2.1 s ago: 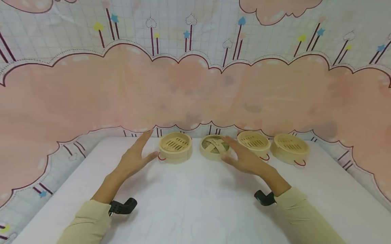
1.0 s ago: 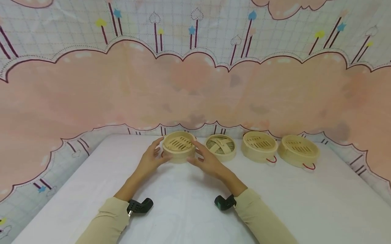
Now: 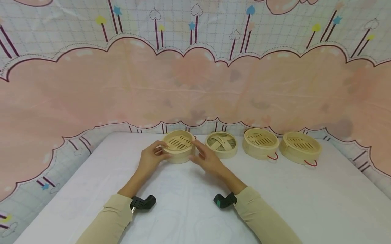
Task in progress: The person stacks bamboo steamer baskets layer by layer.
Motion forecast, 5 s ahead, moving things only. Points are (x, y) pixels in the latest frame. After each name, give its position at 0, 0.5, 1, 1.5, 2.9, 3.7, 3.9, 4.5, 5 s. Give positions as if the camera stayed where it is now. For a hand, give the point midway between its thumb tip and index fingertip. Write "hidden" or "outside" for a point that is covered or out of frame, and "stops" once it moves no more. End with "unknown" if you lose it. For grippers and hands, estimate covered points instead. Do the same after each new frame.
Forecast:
bamboo steamer basket with red handles: (179, 146) (179, 145) (185, 151) (191, 162) (196, 175) stops
left hand: (166, 150) (163, 148) (166, 154) (172, 163) (175, 175) (175, 174) stops
right hand: (187, 149) (190, 144) (198, 149) (204, 164) (207, 180) stops

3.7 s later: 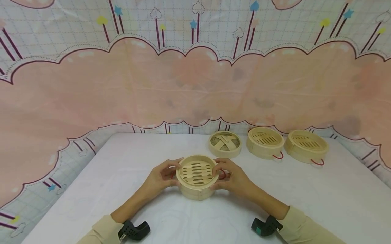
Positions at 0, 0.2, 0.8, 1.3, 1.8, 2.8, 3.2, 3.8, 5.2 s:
right hand: (208, 181) (208, 181) (208, 180) (208, 180) (207, 180) (231, 151) (250, 142) (261, 143) (264, 147)

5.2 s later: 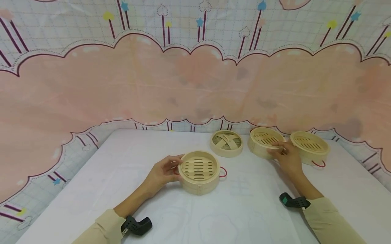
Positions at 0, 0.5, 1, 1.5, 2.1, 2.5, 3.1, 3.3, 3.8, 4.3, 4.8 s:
bamboo steamer basket with red handles: (266, 142) (266, 142) (264, 142) (262, 138) (258, 137) (255, 136) (248, 134) (245, 134) (239, 136) (235, 137) (228, 139)
right hand: (266, 147) (266, 146) (266, 144) (264, 141) (260, 140) (257, 140) (252, 139) (250, 140) (245, 142) (241, 142) (236, 144)

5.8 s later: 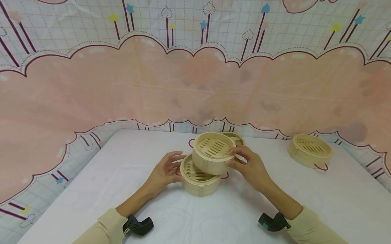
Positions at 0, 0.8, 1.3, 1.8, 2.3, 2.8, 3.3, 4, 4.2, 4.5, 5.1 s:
bamboo steamer basket with red handles: (200, 177) (201, 183) stops
bamboo steamer basket with red handles: (214, 152) (205, 159) (202, 162) stops
right hand: (223, 157) (216, 164) (213, 167) (213, 166) (218, 159) stops

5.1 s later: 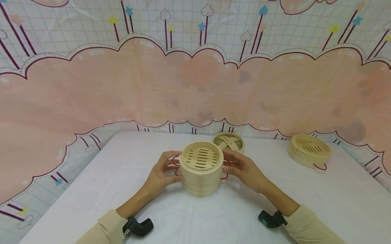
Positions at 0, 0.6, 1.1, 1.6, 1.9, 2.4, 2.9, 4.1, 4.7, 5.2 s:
right hand: (217, 160) (222, 157) (240, 145) (268, 135) (277, 135) (292, 131) (311, 132) (322, 147) (308, 151) (305, 153)

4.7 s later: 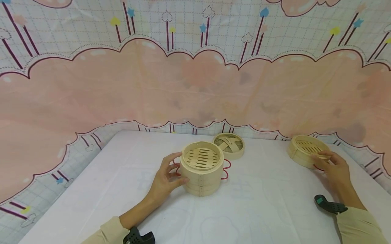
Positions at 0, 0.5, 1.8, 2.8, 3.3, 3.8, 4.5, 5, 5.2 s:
bamboo steamer basket with red handles: (310, 151) (309, 152) (309, 153) (302, 145) (293, 139) (280, 137) (260, 128) (249, 128) (243, 129)
right hand: (309, 153) (306, 154) (305, 154) (303, 149) (296, 143) (289, 140) (272, 134) (261, 130) (257, 130)

